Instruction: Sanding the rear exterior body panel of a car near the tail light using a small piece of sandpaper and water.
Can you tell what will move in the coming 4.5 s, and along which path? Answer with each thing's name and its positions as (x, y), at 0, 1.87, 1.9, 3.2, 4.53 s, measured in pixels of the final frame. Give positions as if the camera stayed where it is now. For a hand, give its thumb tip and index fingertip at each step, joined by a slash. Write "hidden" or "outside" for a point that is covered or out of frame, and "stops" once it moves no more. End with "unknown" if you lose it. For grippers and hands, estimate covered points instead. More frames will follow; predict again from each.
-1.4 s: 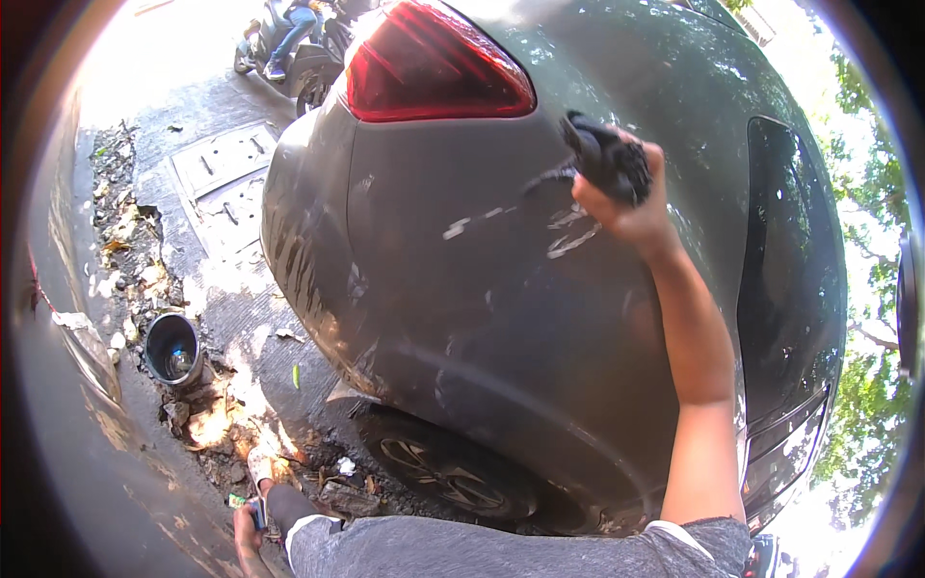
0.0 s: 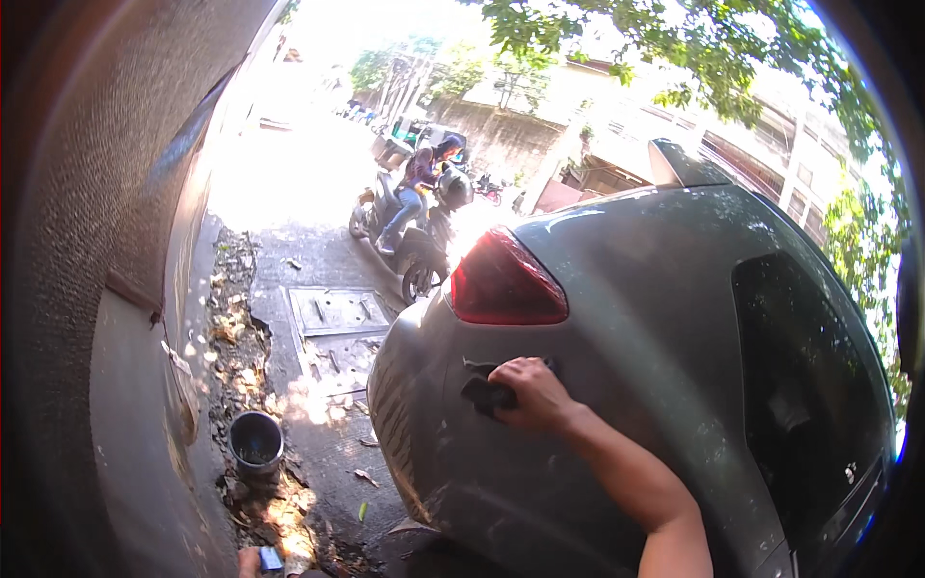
dark cloth rag: (488, 392) (572, 354) (567, 352) (591, 318) hidden
small folded sandpaper: (270, 558) (502, 399) (504, 398) hidden hidden
left hand: (249, 535)/(257, 539) (512, 399)/(489, 362) (514, 396)/(490, 358) (568, 408)/(576, 369) (271, 563)/(272, 561)
right hand: (500, 405)/(487, 373) (574, 359)/(574, 343) (570, 357)/(570, 341) (595, 312)/(601, 303) unknown

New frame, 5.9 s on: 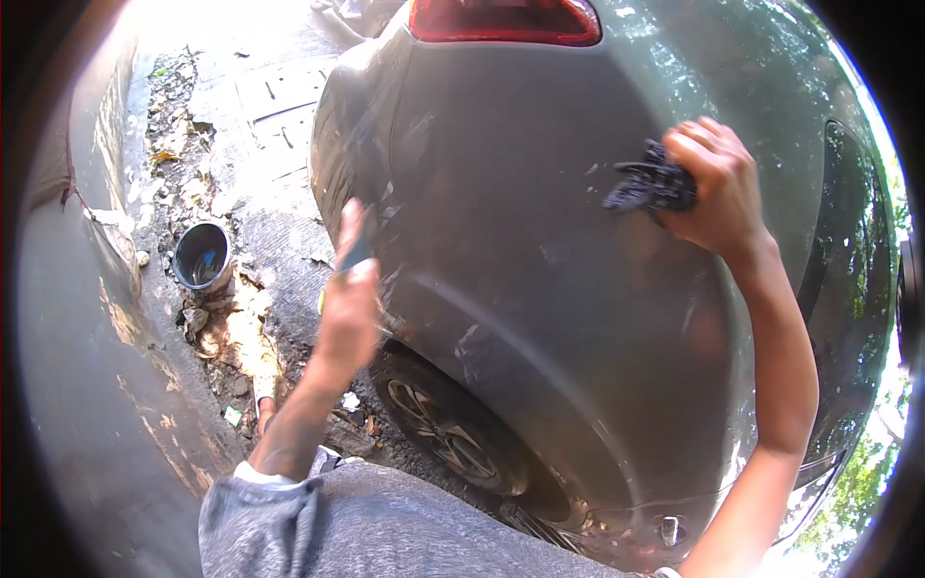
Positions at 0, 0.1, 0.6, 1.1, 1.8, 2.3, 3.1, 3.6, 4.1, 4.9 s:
dark cloth rag: (655, 185) (694, 186) (734, 199) (594, 182) (495, 396) (454, 466) (351, 456) (352, 403) (363, 408) (361, 387)
small folded sandpaper: (356, 249) (381, 247) (611, 251) (361, 343) (248, 386) (279, 374) (326, 408) (296, 417) (266, 426) hidden
left hand: (359, 268)/(350, 214) (452, 240)/(421, 158) (638, 327)/(668, 278) (296, 356)/(288, 336) (240, 364)/(251, 368) (273, 374)/(283, 351) (331, 421)/(363, 427) (306, 397)/(301, 341) (293, 414)/(273, 338) (392, 411)/(363, 352)
right hand: (669, 175)/(675, 150) (704, 176)/(720, 158) (737, 191)/(759, 189) (618, 151)/(595, 89) (470, 414)/(466, 403) (507, 454)/(454, 442) (453, 461)/(441, 443) (417, 403)/(418, 384) (438, 429)/(451, 368) (441, 420)/(395, 392)

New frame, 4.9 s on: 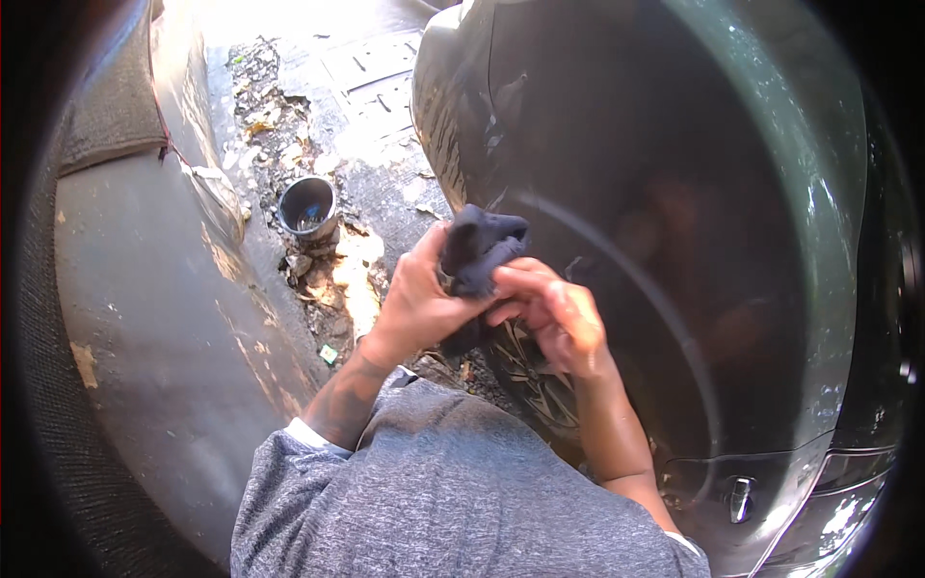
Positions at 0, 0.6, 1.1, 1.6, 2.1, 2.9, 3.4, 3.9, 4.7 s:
dark cloth rag: (478, 254) (526, 308) (764, 142) (788, 112) (706, 13) (741, 48) (729, 33) (669, 5) outside
small folded sandpaper: hidden hidden (389, 357) (404, 280) (470, 186) (620, 18) (601, 30) (624, 63) (563, 58)
left hand: (504, 279)/(481, 232) (486, 344)/(528, 308) (382, 332)/(374, 305) (375, 278)/(401, 254) (639, 125)/(607, 60) (704, 84)/(673, 23) (666, 74)/(634, 17) (680, 115)/(656, 56) (619, 84)/(599, 46)
right hand: (548, 280)/(508, 260) (555, 281)/(497, 274) (758, 147)/(774, 96) (770, 94)/(780, 61) (708, 21)/(716, 3) (735, 54)/(742, 32) (719, 34)/(727, 16) (667, 9)/outside (667, 1)/outside

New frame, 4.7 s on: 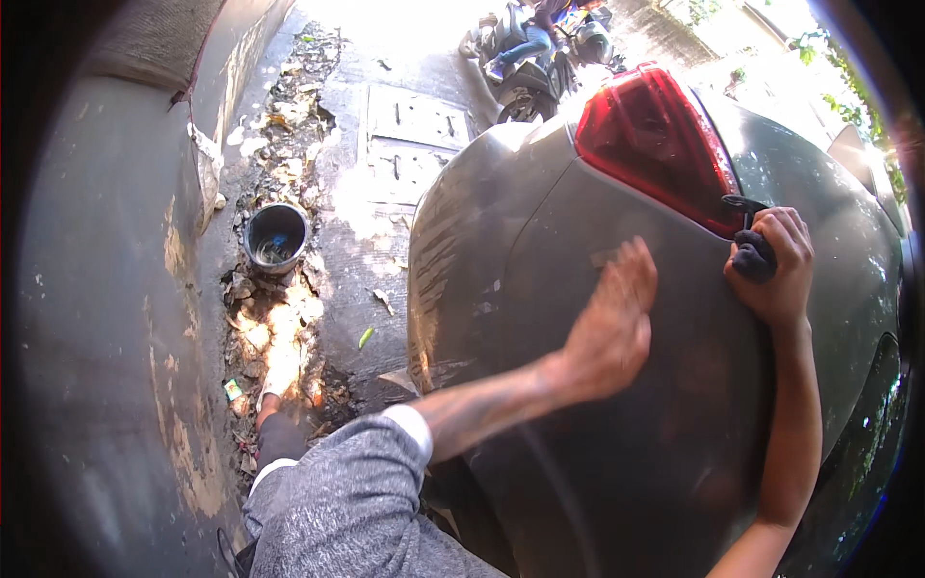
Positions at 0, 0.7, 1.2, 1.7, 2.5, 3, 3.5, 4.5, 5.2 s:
dark cloth rag: (752, 253) (755, 257) (759, 260) (739, 238) (732, 224) (736, 206) (765, 253) (519, 209) (399, 353)
small folded sandpaper: (604, 259) (570, 232) (558, 200) (554, 201) (520, 233) (572, 261) (628, 295) hidden (221, 343)
left hand: (644, 314)/(646, 262) (612, 271)/(602, 217) (584, 251)/(590, 197) (583, 241)/(586, 184) (552, 290)/(551, 232) (583, 285)/(588, 225) (634, 312)/(648, 254) (245, 356)/(253, 356) (237, 307)/(236, 327)
right hand: (741, 248)/(758, 227) (743, 249)/(759, 238) (746, 252)/(764, 241) (730, 241)/(746, 212) (720, 220)/(733, 201) (724, 209)/(738, 185) (754, 250)/(771, 226) (519, 221)/(513, 192) (389, 332)/(383, 348)

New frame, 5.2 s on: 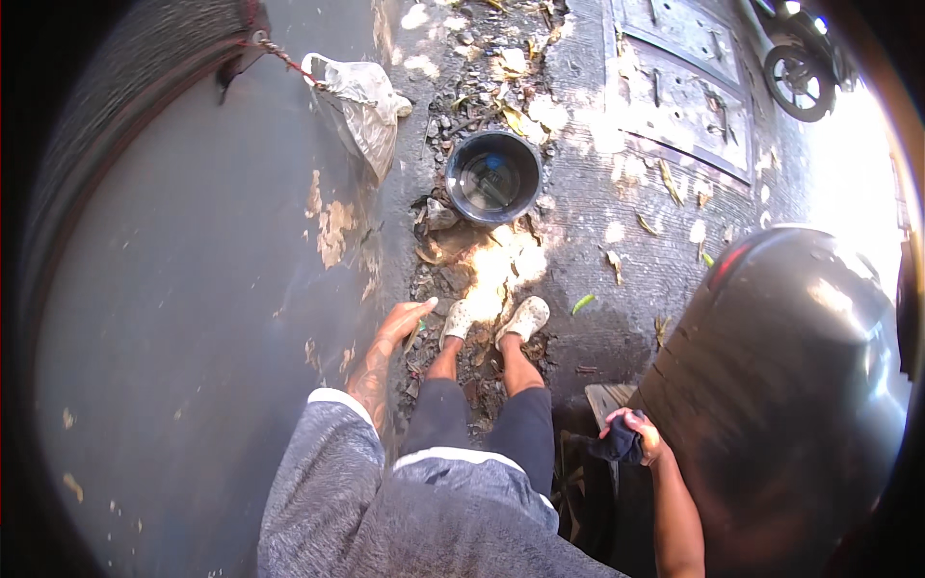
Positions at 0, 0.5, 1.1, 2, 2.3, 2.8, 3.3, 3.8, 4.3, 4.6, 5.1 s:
dark cloth rag: (619, 441) (547, 321) (518, 226) (556, 300) (526, 310) (559, 305) (531, 472) (509, 458) (471, 524) (435, 516) (434, 526)
small folded sandpaper: (412, 335) (470, 233) (490, 298) (460, 304) (446, 316) (448, 320) (430, 313) (417, 413) (509, 463) (526, 474) (559, 406)
black plastic bucket: (493, 178) (493, 178) (520, 210) (518, 227) (541, 238) (554, 241) (464, 262) (519, 451) (516, 513) (496, 518) (445, 564)
left hand: (435, 294)/(432, 308) (472, 207)/(476, 219) (480, 257)/(479, 273) (458, 262)/(450, 281) (448, 267)/(438, 266) (453, 264)/(452, 275) (433, 283)/(433, 296) (461, 401)/(448, 389) (530, 473)/(527, 454) (532, 495)/(541, 477) (548, 420)/(560, 412)
right hand: (621, 413)/(605, 416) (569, 291)/(543, 297) (509, 237)/(509, 213) (562, 272)/(560, 265) (525, 272)/(544, 246) (594, 265)/(555, 244) (546, 452)/(529, 444) (506, 451)/(523, 436) (498, 524)/(493, 507) (463, 519)/(453, 512) (437, 541)/(439, 531)

